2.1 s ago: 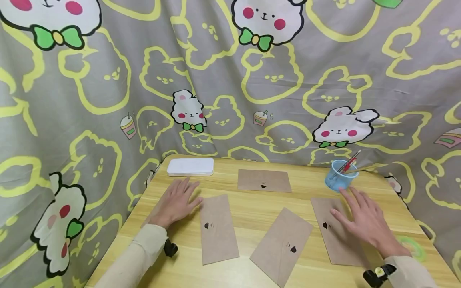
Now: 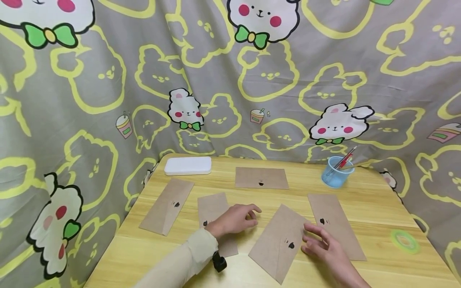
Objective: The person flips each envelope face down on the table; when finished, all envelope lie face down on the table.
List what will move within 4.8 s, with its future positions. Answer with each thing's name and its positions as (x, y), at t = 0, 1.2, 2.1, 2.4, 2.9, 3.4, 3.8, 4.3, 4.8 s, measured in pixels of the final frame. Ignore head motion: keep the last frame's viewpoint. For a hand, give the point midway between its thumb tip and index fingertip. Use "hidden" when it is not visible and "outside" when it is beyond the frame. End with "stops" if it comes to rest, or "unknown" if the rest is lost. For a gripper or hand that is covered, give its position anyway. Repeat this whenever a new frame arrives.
brown paper envelope: (279, 243) (278, 241) (279, 239) (280, 233) (279, 229) (277, 227) (275, 222) (275, 209) (274, 223)
left hand: (260, 220) (268, 227) (267, 230) (262, 230) (255, 229) (247, 224) (242, 216) (241, 204) (241, 204)
right hand: (307, 235) (305, 231) (302, 229) (304, 225) (311, 218) (313, 219) (313, 219) (312, 218) (309, 239)

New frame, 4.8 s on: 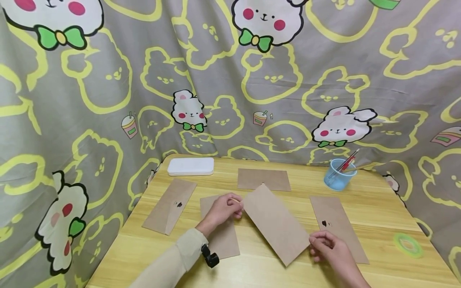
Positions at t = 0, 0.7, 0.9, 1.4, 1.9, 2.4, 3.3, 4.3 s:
brown paper envelope: (220, 226) (220, 226) (220, 226) (220, 226) (220, 226) (220, 226) (217, 226) (220, 216)
left hand: (244, 205) (247, 210) (247, 210) (230, 207) (208, 210) (199, 217) (198, 223) (202, 226)
right hand: (311, 241) (311, 249) (312, 247) (298, 224) (271, 211) (247, 213) (229, 219) (234, 213)

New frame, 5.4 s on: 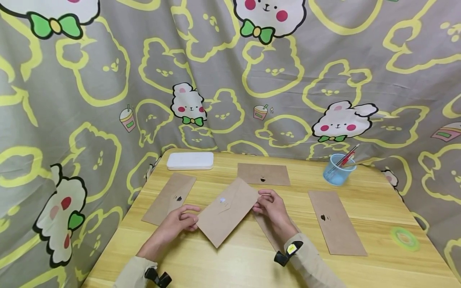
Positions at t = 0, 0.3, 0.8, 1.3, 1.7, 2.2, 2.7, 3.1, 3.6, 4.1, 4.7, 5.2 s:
brown paper envelope: (228, 212) (227, 210) (225, 209) (222, 198) (220, 198) (219, 214) (222, 220) stops
left hand: (198, 216) (193, 213) (190, 212) (185, 203) (183, 195) (188, 196) (194, 198) (190, 197) (165, 190) (153, 192) (149, 195) (148, 198)
right hand: (259, 197) (260, 198) (260, 199) (258, 198) (256, 201) (248, 225) (248, 236) (246, 230) (229, 207) (201, 204) (184, 202) (174, 205)

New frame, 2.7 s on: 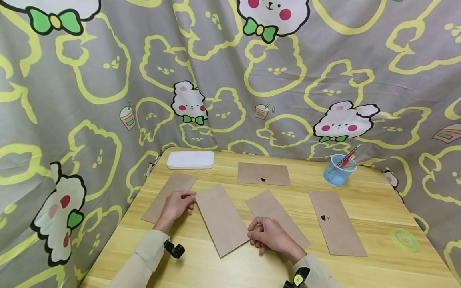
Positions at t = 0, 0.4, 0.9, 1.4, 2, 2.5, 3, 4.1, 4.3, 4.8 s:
brown paper envelope: (169, 199) (169, 199) (169, 199) (169, 199) (169, 199) (169, 199) (168, 200) (171, 202) (175, 204) (180, 210)
left hand: (194, 197) (190, 196) (165, 189) (153, 191) (149, 194) (147, 197) (151, 200) (156, 202) (159, 203) (166, 204)
right hand: (248, 236) (247, 230) (230, 207) (201, 203) (185, 201) (175, 205) (174, 206) (185, 196) (192, 192) (208, 192)

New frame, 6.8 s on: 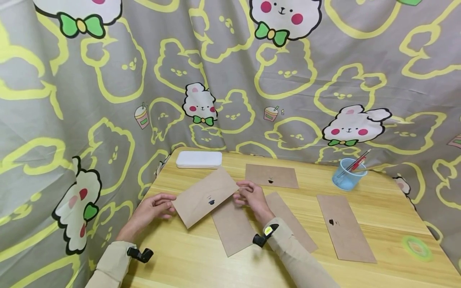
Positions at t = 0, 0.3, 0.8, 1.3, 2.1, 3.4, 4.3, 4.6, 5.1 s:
brown paper envelope: (205, 198) (204, 195) (200, 186) (197, 190) (193, 202) (182, 207) stops
left hand: (172, 203) (171, 201) (167, 194) (162, 190) (163, 194) (168, 183) (202, 185) (224, 188) (249, 191)
right hand: (238, 188) (237, 184) (234, 181) (229, 188) (224, 200) (198, 231) (246, 202) (270, 197) (304, 195)

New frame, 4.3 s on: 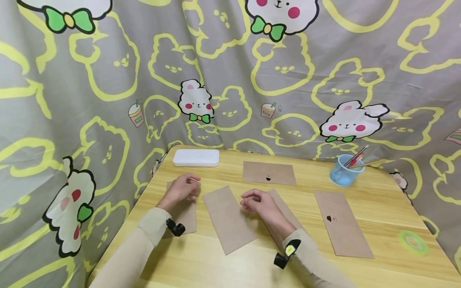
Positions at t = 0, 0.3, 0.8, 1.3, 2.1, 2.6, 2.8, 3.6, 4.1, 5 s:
brown paper envelope: (343, 223) (343, 223) (343, 223) (343, 223) (343, 223) (343, 223) (344, 223) (341, 214) (340, 227) (327, 211)
left hand: (199, 183) (221, 186) (246, 189) (275, 197) (320, 219) (331, 223) (329, 223) (325, 232) (312, 236) (293, 203)
right hand: (243, 200) (268, 195) (302, 193) (334, 196) (365, 211) unknown

